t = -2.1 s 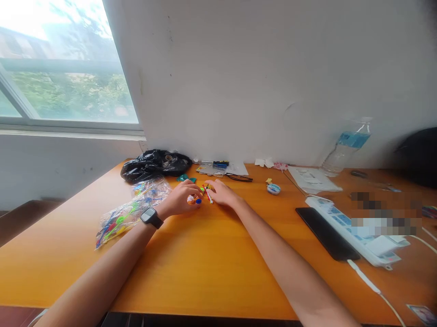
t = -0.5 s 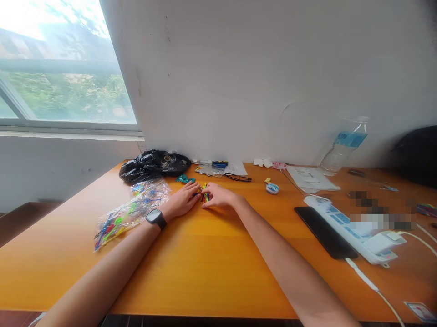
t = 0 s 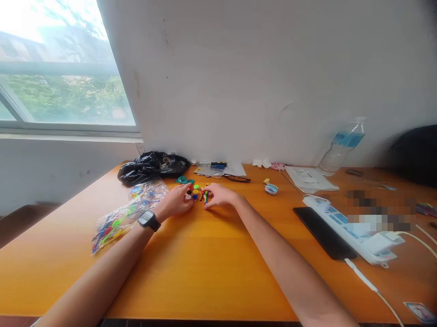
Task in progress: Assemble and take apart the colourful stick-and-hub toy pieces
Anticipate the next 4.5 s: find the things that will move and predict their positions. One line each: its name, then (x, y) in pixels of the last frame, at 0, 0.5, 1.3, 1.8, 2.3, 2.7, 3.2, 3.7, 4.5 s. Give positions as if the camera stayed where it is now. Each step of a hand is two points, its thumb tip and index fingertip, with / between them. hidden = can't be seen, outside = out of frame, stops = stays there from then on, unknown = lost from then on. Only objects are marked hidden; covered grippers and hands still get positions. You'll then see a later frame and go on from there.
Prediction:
clear plastic toy bag: (113, 227) (113, 227) (113, 227) (113, 227) (113, 225) (113, 223) (113, 221) (147, 197) (209, 212)
left hand: (192, 198)/(195, 188) (193, 196)/(195, 188) (186, 188)/(190, 183) (167, 191)/(168, 183) unknown
right hand: (205, 208)/(201, 196) (201, 203)/(198, 200) (203, 192)/(203, 193) (209, 194)/(205, 187) (204, 204)/(203, 193) (201, 200)/(203, 190) (180, 195)/(188, 181) (178, 189)/(184, 176) (232, 206)/(238, 211)

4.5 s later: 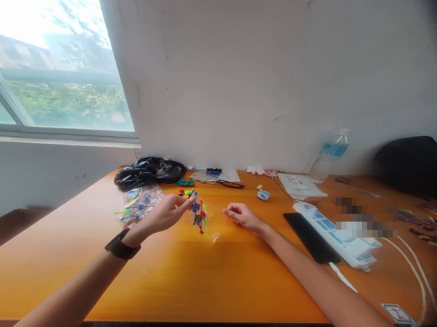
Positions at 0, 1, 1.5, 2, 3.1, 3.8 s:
clear plastic toy bag: (201, 216) (217, 198) (196, 172) (202, 165) (211, 153) (194, 164)
left hand: (197, 201)/(190, 218) (211, 180)/(206, 174) (200, 168)/(193, 164) unknown
right hand: (223, 210)/(230, 216) (234, 202)/(223, 208) (231, 203)/(224, 208) (232, 203)/(224, 210) (231, 204)/(223, 211) (217, 238)/(207, 230)

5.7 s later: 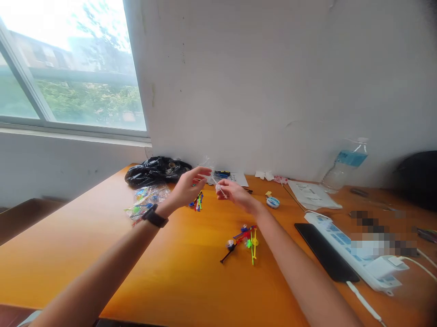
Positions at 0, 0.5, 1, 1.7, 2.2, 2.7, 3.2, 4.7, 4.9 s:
white stick-and-hub piece: (215, 183) (216, 180) (218, 183) (222, 196) (228, 205) stops
black stick-and-hub piece: (230, 247) (230, 247) (230, 247) (230, 247) (230, 247) (230, 247) (224, 213) (220, 194) (220, 201)
left hand: (210, 180)/(213, 174) (219, 185)/(217, 172) (216, 190)/(217, 188) (211, 198)/(213, 196) (212, 186)/(214, 184) (228, 232)/(235, 227) (222, 216)/(221, 215) (211, 203)/(211, 199) (209, 206)/(210, 203)
right hand: (218, 187)/(218, 189) (215, 182)/(217, 185) (213, 185)/(218, 187) (220, 205)/(222, 200) (231, 245)/(225, 240) (245, 228)/(239, 223) (227, 202)/(227, 203) (220, 200)/(222, 201) (220, 205)/(219, 200)

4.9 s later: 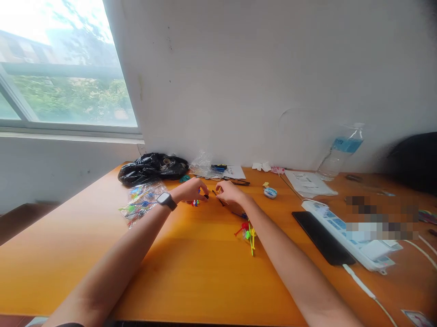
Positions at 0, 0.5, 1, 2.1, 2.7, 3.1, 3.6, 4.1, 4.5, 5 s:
blue stick-and-hub piece: (243, 218) (245, 216) (240, 201) (212, 170) (214, 178) (212, 183) (219, 191) (219, 194) (220, 198) (220, 198)
left hand: (206, 201)/(207, 198) (205, 198)/(205, 194) (205, 180)/(205, 181) (214, 172)/(213, 170) (215, 185)/(213, 180) (211, 192)/(210, 190) (210, 205)/(207, 201) (203, 204)/(207, 197) (204, 201)/(206, 195) (213, 194)/(214, 191)
right hand: (217, 199)/(216, 194) (240, 220)/(237, 208) (237, 206)/(233, 197) (211, 171)/(211, 170) (213, 180)/(216, 178) (210, 190)/(213, 189) (219, 194)/(218, 194) (214, 199)/(217, 192) (221, 197)/(222, 195) (246, 235)/(237, 227)

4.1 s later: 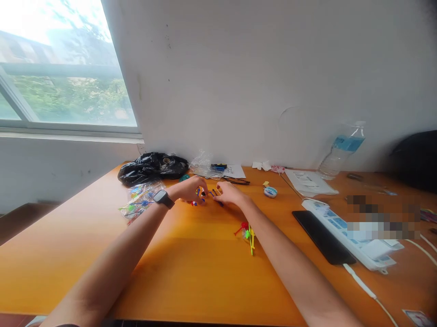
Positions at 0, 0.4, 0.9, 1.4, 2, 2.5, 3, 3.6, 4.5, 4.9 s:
red stick-and-hub piece: (244, 226) (244, 226) (241, 228) (226, 189) (218, 174) (217, 176) (218, 179) (223, 194) stops
green stick-and-hub piece: (249, 235) (249, 235) (249, 235) (249, 235) (249, 235) (249, 235) (249, 235) (249, 235) (233, 202) (216, 172)
left hand: (202, 203)/(206, 196) (203, 200)/(206, 194) (213, 193)/(214, 190) (204, 189)/(206, 189) (217, 177)/(221, 174) (219, 179)/(220, 178) (218, 185)/(216, 184) (210, 191)/(211, 195) (234, 204)/(235, 202) (219, 176)/(216, 176)
right hand: (214, 198)/(216, 191) (221, 196)/(222, 194) (246, 234)/(237, 226) (223, 193)/(224, 192) (218, 171)/(219, 168) (215, 176)/(216, 175) (220, 181)/(218, 181) (242, 207)/(240, 204) (235, 192)/(230, 191) (216, 178)/(218, 175)

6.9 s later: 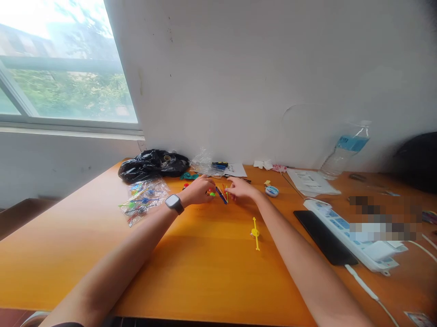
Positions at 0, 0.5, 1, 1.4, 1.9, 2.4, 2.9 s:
yellow stick-and-hub piece: (256, 233) (256, 233) (250, 228) (251, 226) (226, 179) (225, 165) (221, 171)
left hand: (212, 195)/(218, 195) (224, 198)/(228, 196) (239, 241)/(251, 243) (255, 241)/(254, 226) (228, 183)/(229, 176) (221, 171)/(230, 167) (217, 179)/(219, 176)
right hand: (225, 190)/(225, 181) (246, 211)/(251, 204) (250, 212)/(256, 203) (255, 192)/(250, 189) (237, 163)/(237, 167) (220, 166)/(224, 166) (218, 171)/(220, 176)

